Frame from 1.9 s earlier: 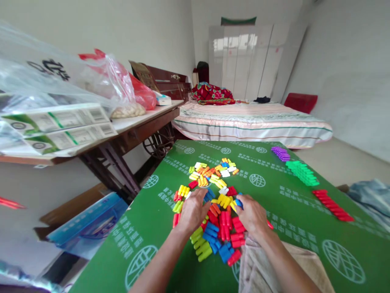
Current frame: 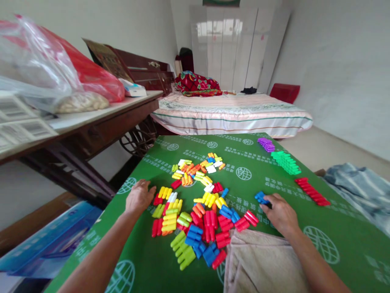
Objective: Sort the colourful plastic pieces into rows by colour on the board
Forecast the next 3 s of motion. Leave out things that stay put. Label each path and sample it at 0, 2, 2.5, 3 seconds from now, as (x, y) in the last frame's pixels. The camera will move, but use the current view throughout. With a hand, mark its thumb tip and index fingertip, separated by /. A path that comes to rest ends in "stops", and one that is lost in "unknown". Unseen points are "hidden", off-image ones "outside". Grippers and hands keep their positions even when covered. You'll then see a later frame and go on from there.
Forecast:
blue plastic piece: (262, 198) (246, 147) (248, 144) (244, 142)
right hand: (263, 203)/(262, 200) (247, 149)/(247, 148) (248, 145)/(249, 143) (241, 144)/(242, 142)

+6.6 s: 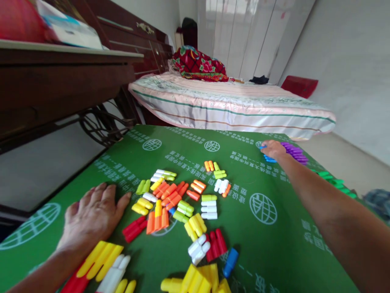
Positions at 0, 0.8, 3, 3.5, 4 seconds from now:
single blue plastic peg: (172, 211) hidden hidden hidden (274, 161)

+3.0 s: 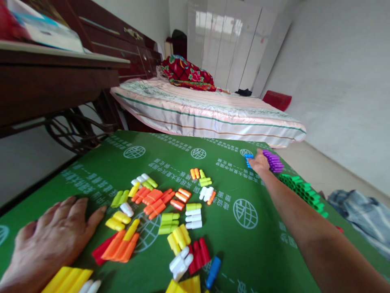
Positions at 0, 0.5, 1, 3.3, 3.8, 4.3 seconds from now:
single blue plastic peg: (213, 272) (213, 272) (213, 272) (257, 168) stops
right hand: (250, 159)/(258, 151) (248, 164)/(259, 155) (254, 169)/(263, 160) (252, 168)/(260, 168) stops

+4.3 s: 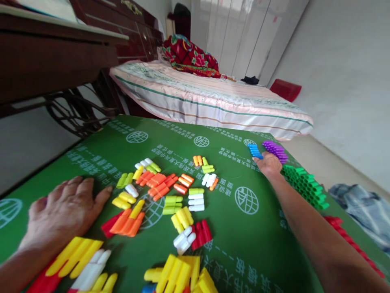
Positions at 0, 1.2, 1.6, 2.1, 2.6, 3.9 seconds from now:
blue two-prong plastic piece: hidden outside (251, 271) (261, 254) (263, 252) (266, 161)
left hand: (110, 187)/(96, 180) (117, 188)/(104, 184) (119, 189)/(105, 183) stops
right hand: (255, 157)/(262, 158) outside (245, 277)/(245, 274) (275, 270)/(267, 242) (270, 266)/(268, 244) (263, 165)/(268, 162)

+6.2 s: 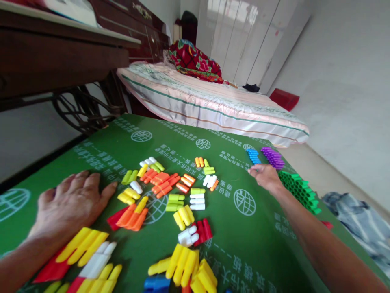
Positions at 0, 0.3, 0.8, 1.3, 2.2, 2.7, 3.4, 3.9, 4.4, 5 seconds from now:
blue two-prong plastic piece: (157, 284) (157, 284) (157, 284) outside (245, 242) (245, 236) stops
yellow three-prong plastic piece: (204, 278) (204, 278) (204, 278) (204, 278) (204, 278) (216, 250) (218, 247) (222, 253) stops
single blue plastic peg: hidden hidden hidden hidden hidden hidden (211, 267) (205, 274) (209, 276) (216, 291)
left hand: (112, 183)/(99, 177) (117, 183)/(103, 179) (122, 192)/(105, 178) (119, 185)/(106, 179) (120, 185)/(107, 179) (120, 182)/(106, 179) (117, 183)/(106, 179) (116, 180)/(105, 178) (120, 182)/(106, 178) (121, 182)/(107, 179)

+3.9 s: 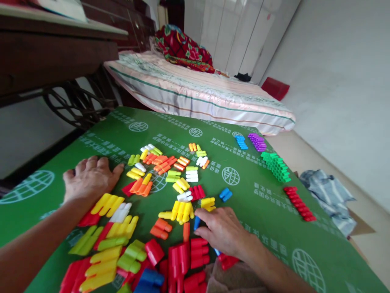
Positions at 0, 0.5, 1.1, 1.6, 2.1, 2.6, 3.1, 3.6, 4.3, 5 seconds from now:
blue two-prong plastic piece: outside outside outside outside (210, 253) (229, 211) (243, 193) (243, 189) (245, 189) (246, 187)
single blue plastic peg: (197, 222) (200, 222) (204, 227) stops
right hand: (198, 230)/(196, 220) (201, 232)/(199, 221) (214, 233)/(204, 216) outside outside (234, 225)/(230, 214) (250, 199)/(246, 191) (247, 194)/(248, 184) (246, 193)/(250, 187) (244, 191)/(250, 188)

